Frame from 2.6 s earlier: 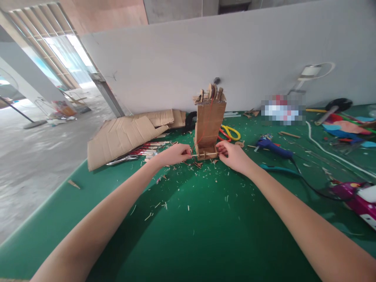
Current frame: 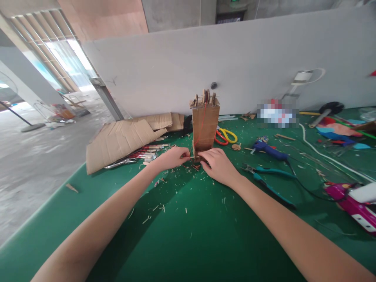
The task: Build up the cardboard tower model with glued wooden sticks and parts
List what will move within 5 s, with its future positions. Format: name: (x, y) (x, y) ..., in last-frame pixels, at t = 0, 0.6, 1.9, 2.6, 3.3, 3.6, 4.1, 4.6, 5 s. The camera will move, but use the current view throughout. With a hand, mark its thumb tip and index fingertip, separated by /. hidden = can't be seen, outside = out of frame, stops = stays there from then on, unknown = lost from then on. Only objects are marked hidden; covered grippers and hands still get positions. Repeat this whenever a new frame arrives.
thin wooden stick: (194, 157) (194, 158) (207, 155) stops
blue hot glue gun: (265, 148) (265, 148) (262, 147) (223, 179) (217, 176) stops
left hand: (190, 158)/(187, 161) (190, 158)/(187, 162) (199, 161)/(196, 164) (191, 163)/(190, 165) (193, 166)/(190, 166) (194, 165)/(190, 167) (193, 164)/(191, 169) (195, 167)/(190, 166) (196, 164)/(190, 170)
right hand: (203, 162)/(197, 156) (202, 160)/(197, 156) (267, 153)/(269, 149) (228, 181)/(232, 178) (225, 182)/(229, 180) stops

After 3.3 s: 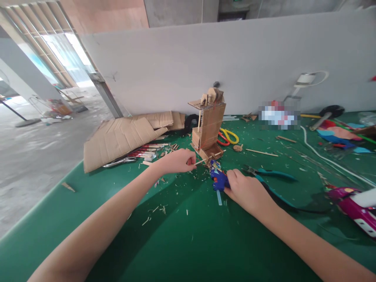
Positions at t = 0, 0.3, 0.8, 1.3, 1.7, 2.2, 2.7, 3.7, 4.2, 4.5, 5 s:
blue hot glue gun: (219, 178) (219, 178) (219, 178) (218, 178) (218, 178) (227, 172) (234, 155) stops
left hand: (195, 167)/(192, 167) (195, 166)/(191, 167) (194, 165)/(192, 170) (197, 168)/(191, 167) (198, 165)/(191, 171) (188, 156)/(187, 158) stops
right hand: (227, 184)/(231, 182) (227, 184)/(231, 182) (226, 185)/(231, 182) (226, 185)/(231, 183) (226, 185)/(231, 182) (226, 181)/(228, 182) (224, 161)/(226, 169) (223, 162)/(231, 173) stops

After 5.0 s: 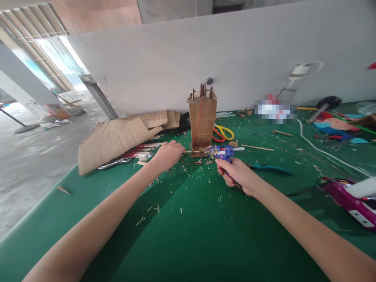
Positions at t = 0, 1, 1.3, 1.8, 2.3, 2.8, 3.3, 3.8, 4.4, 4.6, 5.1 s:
blue hot glue gun: (224, 153) (247, 144) (273, 135) (255, 146) (263, 145) stops
right hand: (215, 159)/(221, 171) (235, 151)/(238, 155) (269, 141)/(277, 139) (244, 145)/(244, 140) (204, 156)/(203, 150) (202, 155)/(202, 153) (200, 155)/(200, 153) (206, 154)/(204, 149) (208, 152)/(208, 152) (206, 153)/(205, 152) (203, 154)/(201, 153)

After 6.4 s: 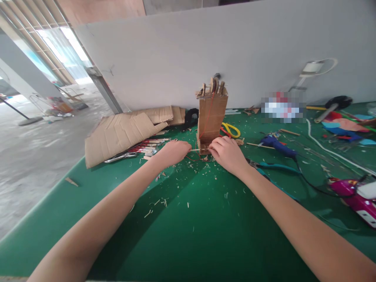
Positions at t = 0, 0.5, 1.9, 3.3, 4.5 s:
thin wooden stick: (201, 150) (207, 149) (214, 149) (202, 149) (200, 149)
blue hot glue gun: (274, 143) hidden (256, 131) (230, 147) (230, 148)
left hand: (189, 150)/(186, 154) (188, 149)/(185, 152) (205, 152)/(207, 147) (189, 150)/(191, 150) (191, 151)/(191, 148)
right hand: (212, 148)/(211, 149) (253, 138)/(258, 135) (247, 140)/(247, 139) (223, 156)/(234, 164) (224, 158)/(236, 166)

